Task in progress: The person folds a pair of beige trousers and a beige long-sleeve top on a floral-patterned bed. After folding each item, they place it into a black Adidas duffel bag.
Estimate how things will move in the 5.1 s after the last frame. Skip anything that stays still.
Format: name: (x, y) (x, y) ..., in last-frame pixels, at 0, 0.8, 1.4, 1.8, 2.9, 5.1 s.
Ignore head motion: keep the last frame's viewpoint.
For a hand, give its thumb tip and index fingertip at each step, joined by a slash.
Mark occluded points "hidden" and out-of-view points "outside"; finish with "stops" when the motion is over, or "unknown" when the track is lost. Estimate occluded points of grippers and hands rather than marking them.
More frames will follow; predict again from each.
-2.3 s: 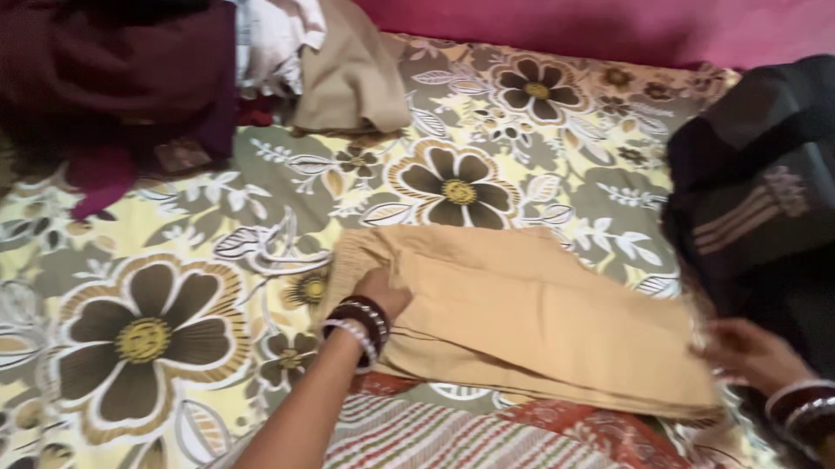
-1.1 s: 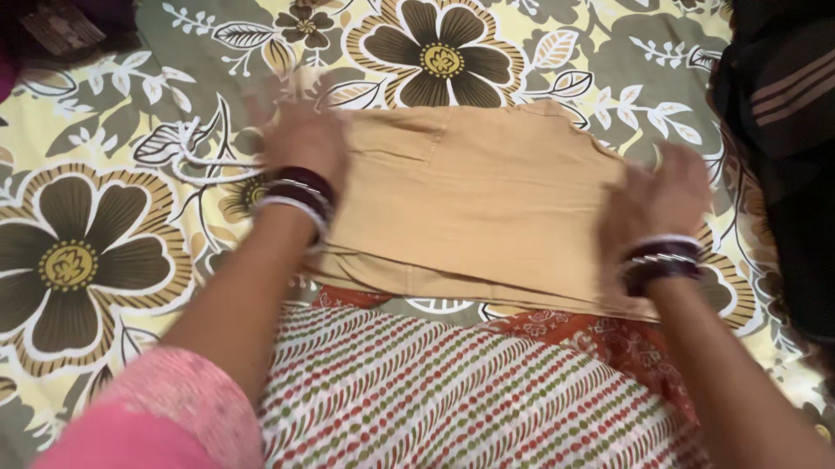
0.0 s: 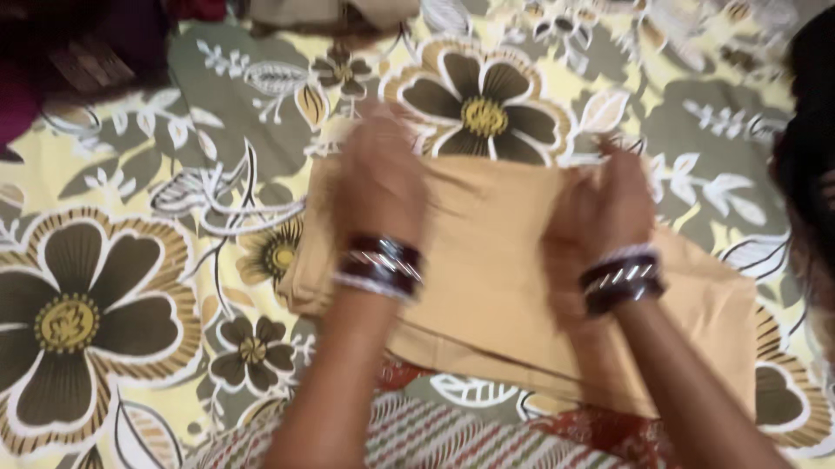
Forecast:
tan beige trousers: (515, 276) (515, 276) (504, 300) (448, 275) (426, 250) (475, 269)
black Adidas duffel bag: (812, 169) (812, 169) (812, 169) (812, 169) (812, 169) outside
left hand: (407, 148)/(414, 130) (562, 271)/(565, 225) (459, 216)/(450, 197) (435, 207)/(433, 205) (388, 214)/(375, 171) (441, 230)/(432, 200)
right hand: (570, 182)/(585, 149) (586, 300)/(608, 249) (693, 307)/(710, 309) (530, 257)/(524, 233) (511, 254)/(546, 221) outside

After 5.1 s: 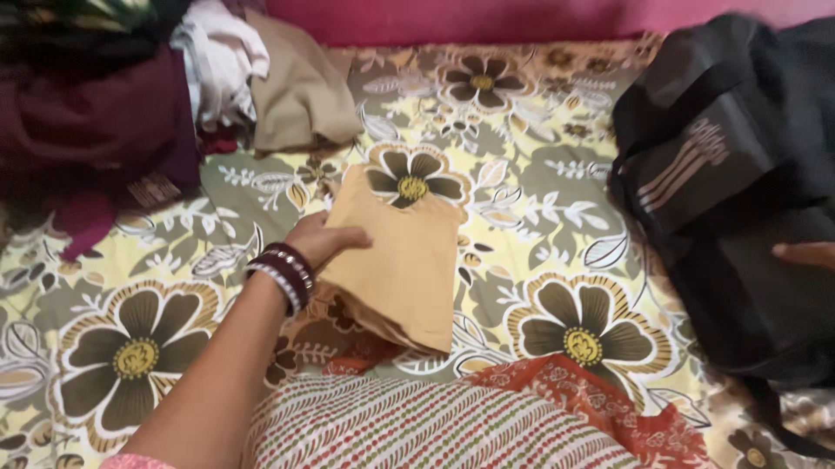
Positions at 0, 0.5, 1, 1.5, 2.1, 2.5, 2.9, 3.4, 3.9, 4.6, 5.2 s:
tan beige trousers: (391, 261) hidden outside (734, 305) (731, 259) (728, 242) (734, 238) (709, 187) (720, 178) hidden hidden
black Adidas duffel bag: (733, 195) (753, 272) (711, 359) (706, 282) stops
left hand: (368, 239)/(366, 228) outside outside (626, 242)/(578, 247) (641, 254)/(612, 242) (658, 200)/(631, 194) (632, 258)/(615, 243) (611, 236)/(603, 220) (640, 267)/(635, 252) (429, 204)/(425, 194) (296, 272)/(277, 237)
right hand: (751, 256)/(770, 209) (697, 361)/(688, 310) (768, 271)/(788, 252) (717, 315)/(729, 312) (732, 327)/(766, 345) (716, 321)/(753, 325) (729, 255)/(737, 258) (667, 206)/(671, 181) (618, 279)/(616, 235) (574, 144)/(568, 131) (303, 257)/(307, 213)

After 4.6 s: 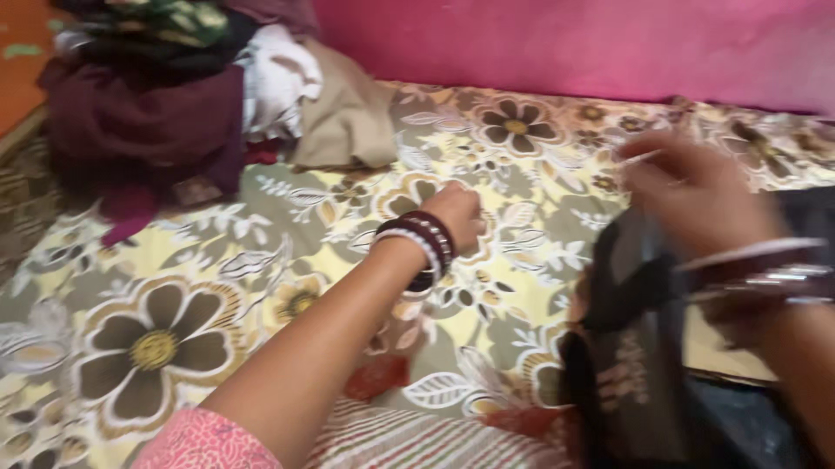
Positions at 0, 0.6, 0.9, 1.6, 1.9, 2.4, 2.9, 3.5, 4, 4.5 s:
beige long-sleeve top: (346, 111) (346, 111) (346, 111) (361, 176) (366, 192) (429, 168) (429, 217) (566, 158) (534, 235) (469, 265)
left hand: (479, 226)/(475, 217) (341, 271)/(327, 237) (322, 241)/(313, 213) (324, 265)/(317, 245) (345, 262)/(346, 226) (349, 150)/(368, 118) (480, 81)/(476, 58) (414, 133)/(436, 94) (488, 153)/(501, 107) (253, 103)/(285, 117)
right hand: (626, 189)/(621, 177) (346, 259)/(356, 219) (340, 182)/(349, 145) (403, 257)/(402, 256) (417, 305)/(427, 304) (491, 62)/(468, 54) (475, 146)/(468, 67) outside (600, 97)/(584, 68) (572, 242)/(574, 228)

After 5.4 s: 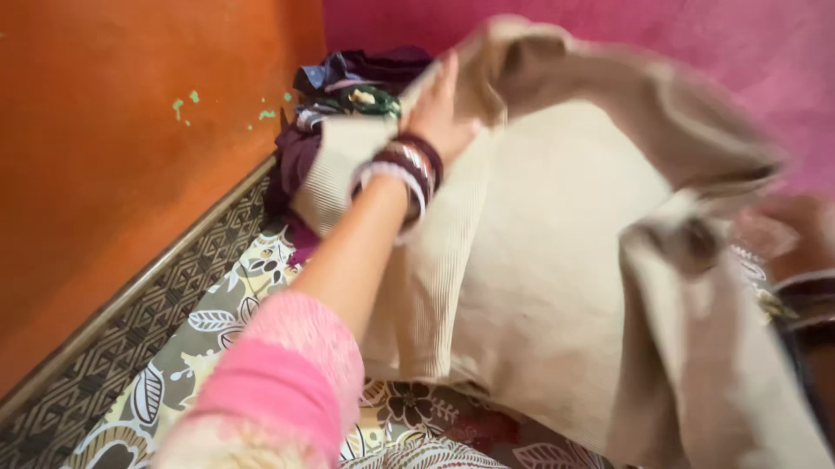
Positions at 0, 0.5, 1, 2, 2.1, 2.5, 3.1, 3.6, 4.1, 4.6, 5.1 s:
beige long-sleeve top: (548, 248) (546, 314) (492, 314) (538, 325) (536, 327) (554, 330) (515, 309) (516, 310) (531, 302) (543, 349) (540, 331)
left hand: (479, 127)/(451, 57) (431, 340)/(406, 339) (395, 326)/(400, 334) (435, 386)/(409, 330) (433, 385)/(410, 340) (458, 337)/(430, 321) (403, 294)/(395, 290) (413, 327)/(410, 318) (413, 283)/(409, 282) (334, 396)/(313, 393) (409, 287)/(399, 270)
right hand: (695, 271)/(695, 271) (478, 357)/(488, 334) (504, 188)/(500, 176) (804, 455)/(803, 424) outside (717, 396)/(720, 371) (629, 363)/(637, 339) (619, 365)/(632, 340) (641, 399)/(628, 375) outside/(745, 464) (620, 372)/(620, 347)

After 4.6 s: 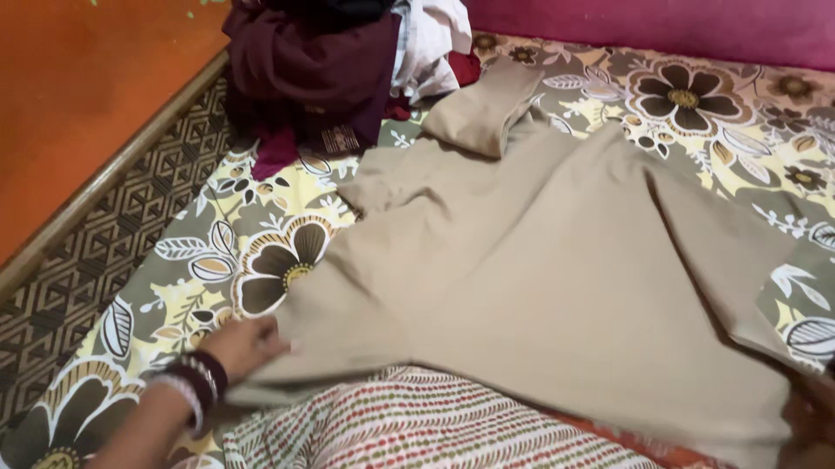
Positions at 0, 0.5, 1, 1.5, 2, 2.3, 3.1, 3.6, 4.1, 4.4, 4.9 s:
beige long-sleeve top: (535, 274) (532, 254) (519, 230) (515, 244) (523, 247) (523, 247) (531, 267) (515, 259) stops
left hand: (295, 344)/(272, 341) (378, 213)/(365, 194) (346, 178)/(344, 153) (479, 142)/(445, 106) (505, 161)/(510, 130) (575, 201)/(568, 182) (571, 191)/(568, 166) (570, 197)/(569, 170) (538, 229)/(539, 202) (441, 300)/(443, 261) (334, 368)/(358, 323)
right hand: (751, 401)/(746, 376) (619, 293)/(620, 266) (563, 252)/(570, 223) (559, 219)/(561, 191) (564, 221)/(566, 196) (580, 221)/(578, 197) (820, 175)/outside (669, 239)/(693, 213) (679, 302)/(701, 270) (573, 355)/(588, 302) (563, 362)/(536, 329)

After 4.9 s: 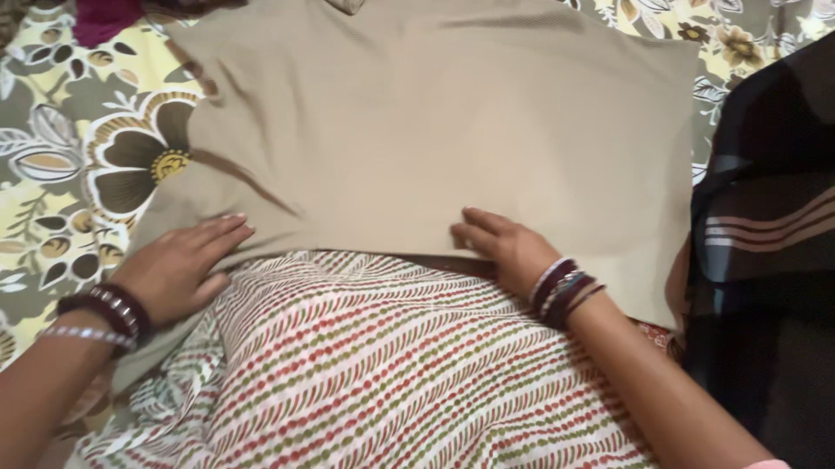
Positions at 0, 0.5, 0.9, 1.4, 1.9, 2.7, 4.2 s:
beige long-sleeve top: (417, 143) (426, 124) (459, 112) (499, 89) (488, 77) (499, 96) (475, 95)
left hand: (230, 277)/(255, 226) (147, 129)/(115, 105) outside (442, 152)/(447, 120) (318, 104)/(305, 76) (240, 77)/(213, 66) (440, 110)/(432, 74)
right hand: (480, 258)/(456, 225) (585, 251)/(571, 229) (641, 205)/(632, 174) (461, 139)/(459, 109) (455, 144)/(456, 107) (456, 143)/(456, 105) (491, 144)/(502, 111)

